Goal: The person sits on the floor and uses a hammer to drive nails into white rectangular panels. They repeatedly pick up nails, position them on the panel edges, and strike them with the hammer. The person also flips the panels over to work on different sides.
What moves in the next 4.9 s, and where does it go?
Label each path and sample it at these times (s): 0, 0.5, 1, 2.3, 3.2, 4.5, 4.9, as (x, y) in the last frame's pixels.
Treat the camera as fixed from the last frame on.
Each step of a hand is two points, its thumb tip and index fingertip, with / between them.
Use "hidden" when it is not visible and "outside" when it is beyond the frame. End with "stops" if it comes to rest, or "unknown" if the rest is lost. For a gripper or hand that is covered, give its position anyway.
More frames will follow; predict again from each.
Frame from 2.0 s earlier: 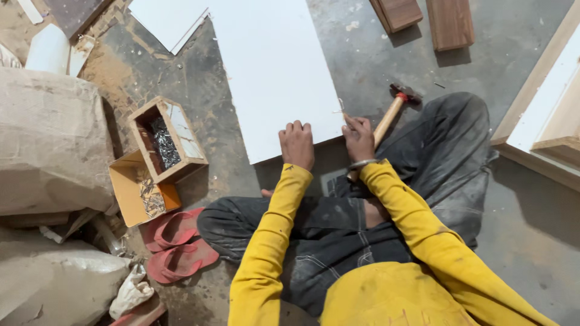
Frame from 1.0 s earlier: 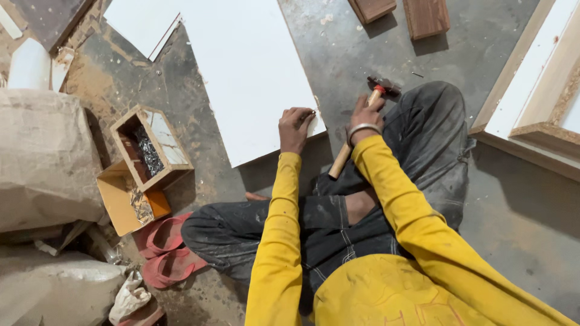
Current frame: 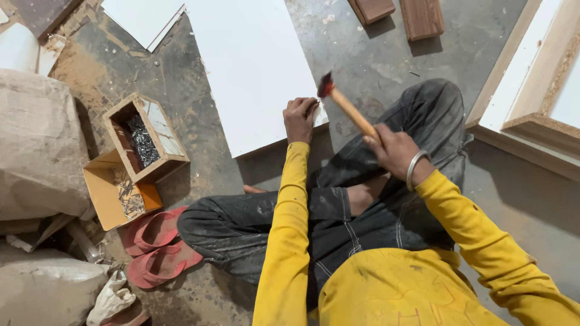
wooden-handled hammer: (352, 112) (347, 113) (349, 104) (351, 107) (371, 88) (372, 102) (372, 102)
white panel with brown wooden frame: (254, 56) (254, 56) (254, 56) (254, 56) (254, 56) (263, 67) (271, 89)
left hand: (317, 105)/(315, 100) (316, 105)/(315, 99) (307, 105)/(307, 97) (295, 109)/(291, 96) (195, 119)/(196, 110) (236, 137)/(242, 142) (222, 98)/(223, 95)
right hand: (367, 138)/(374, 133) (364, 142)/(369, 132) (365, 141)/(369, 130) (366, 131)/(377, 123) (372, 117)/(377, 103) (315, 92)/(319, 68) (276, 12)/outside

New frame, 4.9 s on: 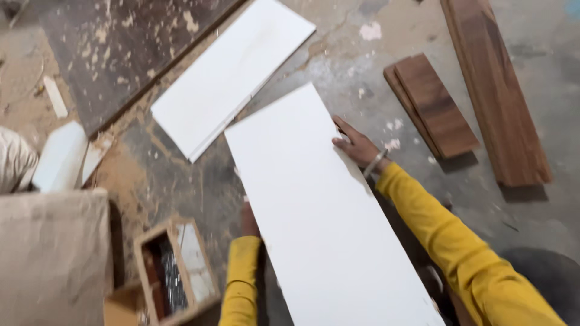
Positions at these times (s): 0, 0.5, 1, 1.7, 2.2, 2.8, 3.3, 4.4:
white panel with brown wooden frame: (322, 222) (314, 202) (312, 201) (316, 208) (319, 210) (323, 214) stops
left hand: (261, 211)/(263, 206) (281, 191)/(281, 188) (249, 170)/(251, 165) (233, 156)/(237, 152) (300, 106)/(298, 99) (303, 103)/(304, 97) (307, 98)/(306, 94) (310, 99)/(309, 96)
right hand: (333, 142)/(335, 117) (319, 110)/(320, 88) (318, 110)/(318, 92) (316, 111)/(318, 95) (317, 112)/(319, 97) (316, 113)/(317, 97) (316, 114)/(319, 102) (349, 148)/(354, 138)

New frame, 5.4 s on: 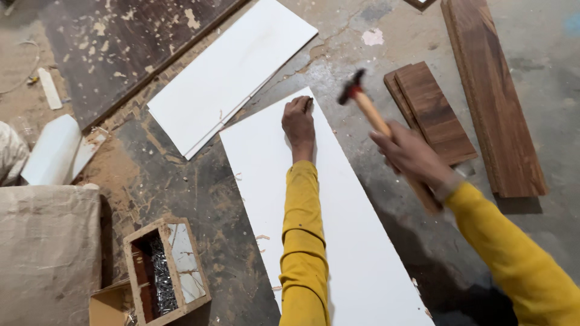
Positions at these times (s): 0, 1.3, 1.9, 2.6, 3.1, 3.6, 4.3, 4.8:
wooden-handled hammer: (375, 120) (332, 93) (334, 97) (337, 86) (335, 94) (343, 78) (414, 205) (414, 205)
white panel with brown wooden frame: (317, 222) (317, 222) (317, 222) (317, 222) (317, 222) (317, 222) (316, 216) (353, 228)
left hand: (310, 101)/(308, 97) (308, 103)/(307, 98) (298, 110)/(289, 95) (297, 110)/(289, 97) (298, 110)/(290, 97) (299, 109)/(291, 96) (299, 272)/(284, 266) outside/(361, 312)
right hand: (377, 137)/(381, 144) (341, 110)/(353, 111) (345, 105)/(359, 107) (347, 103)/(357, 103) (345, 108)/(356, 104) (351, 101)/(362, 99) (381, 247)/(385, 228) (406, 253)/(398, 239)

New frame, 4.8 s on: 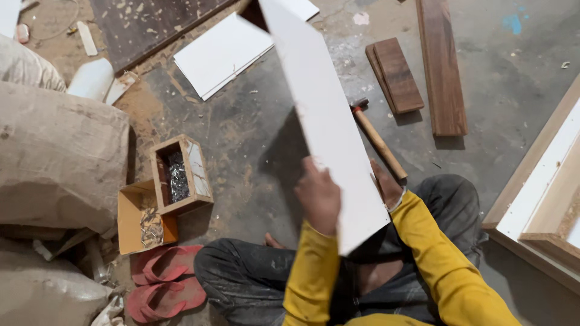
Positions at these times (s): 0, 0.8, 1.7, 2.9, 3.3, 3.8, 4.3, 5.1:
white panel with brown wooden frame: (324, 127) (474, 136) outside outside hidden hidden hidden hidden
thin white rectangular panel: (228, 49) (228, 49) (228, 49) (228, 49) (228, 49) (252, 34) (263, 41) (262, 38)
left hand: (333, 169)/(321, 160) (513, 243)/(497, 202) outside (365, 149)/(363, 147) (240, 98)/(220, 78) (240, 95)/(224, 83) (237, 85)/(225, 80) (219, 74)/(213, 70)
right hand: (363, 165)/(360, 162) (412, 168)/(390, 167) outside (532, 178)/(549, 156) (361, 64)/(377, 39) (280, 59)/(290, 33) (279, 81)/(283, 63) (271, 96)/(281, 76)

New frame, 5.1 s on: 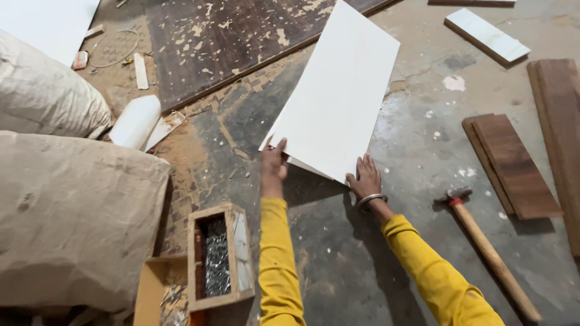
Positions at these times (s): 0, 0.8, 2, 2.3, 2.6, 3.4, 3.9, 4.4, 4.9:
thin white rectangular panel: (337, 98) (382, 190) (287, 237) (275, 238) (283, 240) (291, 234) (302, 233) stops
short brown wooden plank: (517, 165) (517, 165) (517, 165) (517, 165) (507, 157) (408, 216) (426, 270) (416, 215) hidden
left hand: (283, 136)/(275, 130) (251, 320)/(254, 301) (303, 262)/(309, 246) (318, 260)/(317, 248) (324, 268)/(322, 257) (332, 266)/(328, 255) (345, 268)/(339, 256) (347, 272)/(339, 259) (348, 274)/(338, 262)
right hand: (342, 169)/(357, 145) (478, 234)/(450, 209) (377, 241)/(372, 224) (519, 203)/(523, 200) (503, 183)/(542, 167) (426, 271)/(435, 241) (421, 273)/(434, 253) (427, 285)/(438, 259) (429, 286)/(440, 255)

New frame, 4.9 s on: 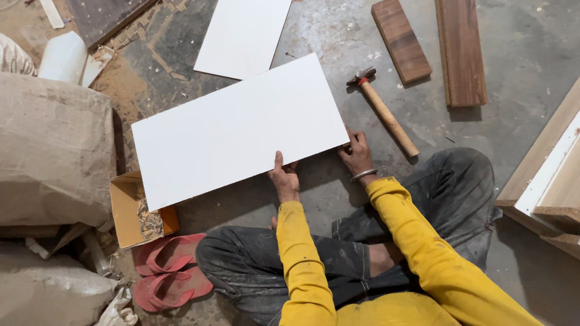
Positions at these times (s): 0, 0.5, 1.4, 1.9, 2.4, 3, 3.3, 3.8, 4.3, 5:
thin white rectangular panel: (239, 132) (239, 133) (240, 132) (253, 128) (253, 129) (242, 131) stops
handful of small nails: hidden hidden hidden hidden (139, 213) (169, 165) (236, 136) stops
left hand: (278, 151)/(272, 146) (278, 153)/(272, 148) (281, 154)/(282, 149) (135, 218)/(134, 214) (160, 213)/(161, 216) (180, 159)/(177, 156) (237, 134)/(234, 132) (215, 126)/(213, 123) (337, 130)/(338, 125) (335, 136)/(333, 131)
right hand: (337, 144)/(340, 116) (340, 143)/(345, 125) (351, 141)/(349, 132) (354, 141)/(353, 133) (355, 141)/(355, 135) (349, 144)/(350, 134) (348, 144)/(349, 134) (347, 143)/(347, 135) (349, 145)/(350, 136) (344, 147)/(349, 136)

